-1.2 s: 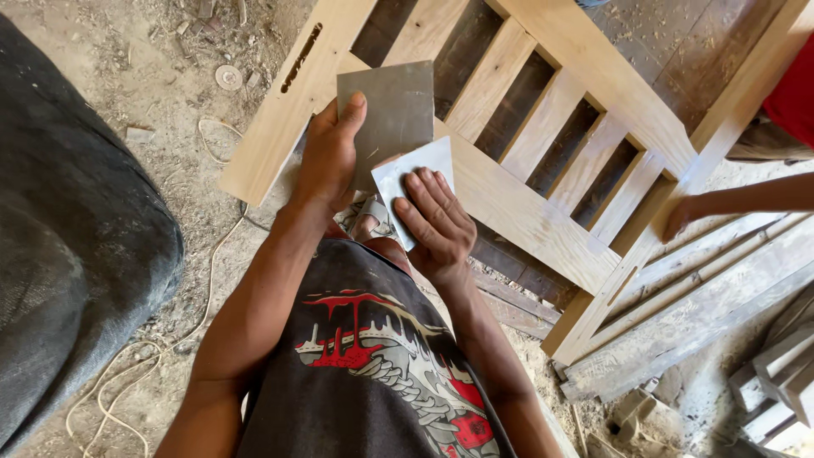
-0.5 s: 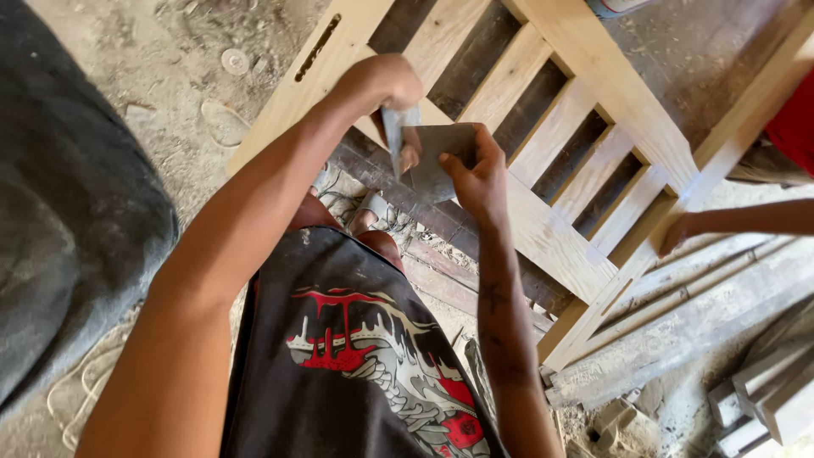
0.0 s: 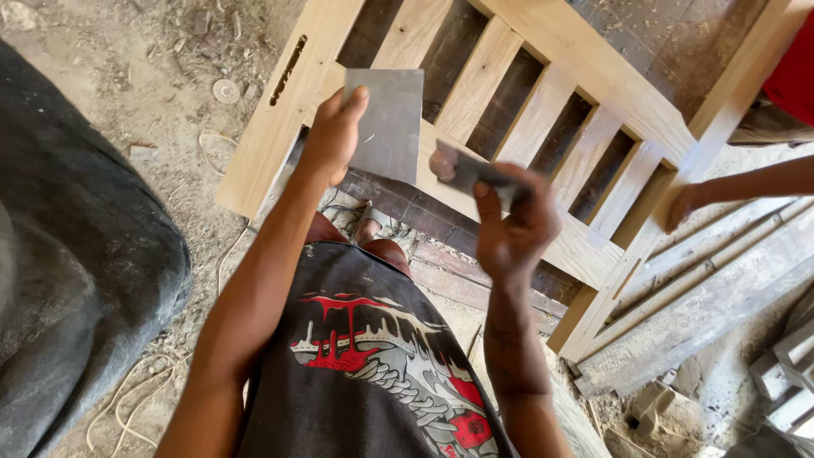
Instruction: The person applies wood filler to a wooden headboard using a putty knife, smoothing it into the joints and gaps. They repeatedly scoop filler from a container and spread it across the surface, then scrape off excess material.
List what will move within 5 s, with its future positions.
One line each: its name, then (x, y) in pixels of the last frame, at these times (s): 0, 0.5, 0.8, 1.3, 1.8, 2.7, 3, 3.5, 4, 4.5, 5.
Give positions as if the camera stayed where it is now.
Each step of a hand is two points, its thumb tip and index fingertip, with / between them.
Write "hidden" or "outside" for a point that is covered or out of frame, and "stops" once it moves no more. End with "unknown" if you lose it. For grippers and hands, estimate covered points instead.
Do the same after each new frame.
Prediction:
large rectangular metal plate: (383, 123) (343, 119) (322, 52) (307, 5) (307, 98) (311, 74) (319, 72) (336, 75) (425, 35) (394, 12) (351, 36)
small putty scraper with black grip: (477, 174) (420, 178) (427, 157) (510, 120) (516, 32) (494, 67) (500, 44) (507, 36) (513, 75) (524, 55) (495, 73)
left hand: (366, 90)/(375, 96) (309, 86)/(342, 88) (284, 13)/(312, 35) outside (281, 75)/(291, 76) (283, 49)/(298, 51) (294, 50)/(309, 53) (312, 44)/(328, 45) (406, 20)/(413, 29) (376, 6)/(378, 5) (328, 17)/(332, 13)
right hand: (475, 184)/(486, 172) (422, 190)/(413, 182) (423, 180)/(409, 169) (514, 129)/(522, 104) (520, 58)/(513, 22) (501, 62)/(497, 45) (498, 52)/(495, 34) (508, 48)/(500, 37) (510, 74)/(510, 72) (521, 52)/(509, 49) (506, 69)/(498, 63)

